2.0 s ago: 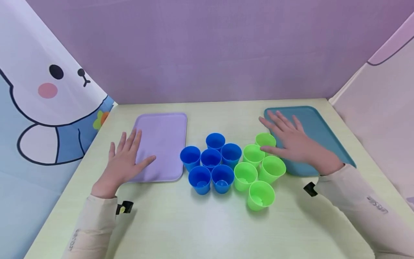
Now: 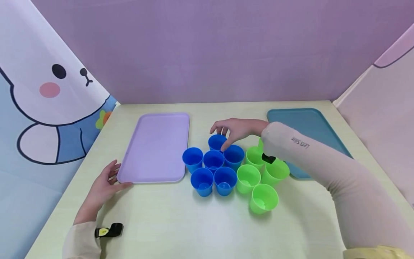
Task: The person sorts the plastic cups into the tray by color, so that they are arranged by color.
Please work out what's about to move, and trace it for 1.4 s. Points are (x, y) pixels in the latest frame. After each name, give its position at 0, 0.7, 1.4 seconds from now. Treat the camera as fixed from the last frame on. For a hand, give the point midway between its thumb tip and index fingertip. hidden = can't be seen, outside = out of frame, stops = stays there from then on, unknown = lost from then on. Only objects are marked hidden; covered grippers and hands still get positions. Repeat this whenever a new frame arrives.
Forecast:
blue plastic cup: (217, 142) (216, 141) (204, 129)
right hand: (214, 142) (213, 141) (200, 123)

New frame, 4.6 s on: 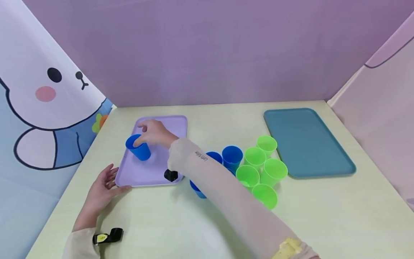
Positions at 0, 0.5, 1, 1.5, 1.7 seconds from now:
right hand: (133, 135) (133, 132) (140, 135) (160, 141) (168, 145)

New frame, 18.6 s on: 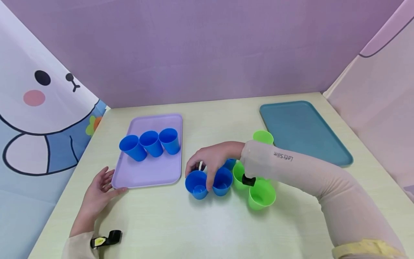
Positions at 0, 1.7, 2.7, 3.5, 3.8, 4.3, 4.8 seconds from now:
blue plastic cup: (197, 185) (168, 166) (148, 156) (134, 164) (131, 168) (129, 168) (128, 169)
right hand: (195, 185) (165, 166) (144, 155) (130, 161) (127, 165) stops

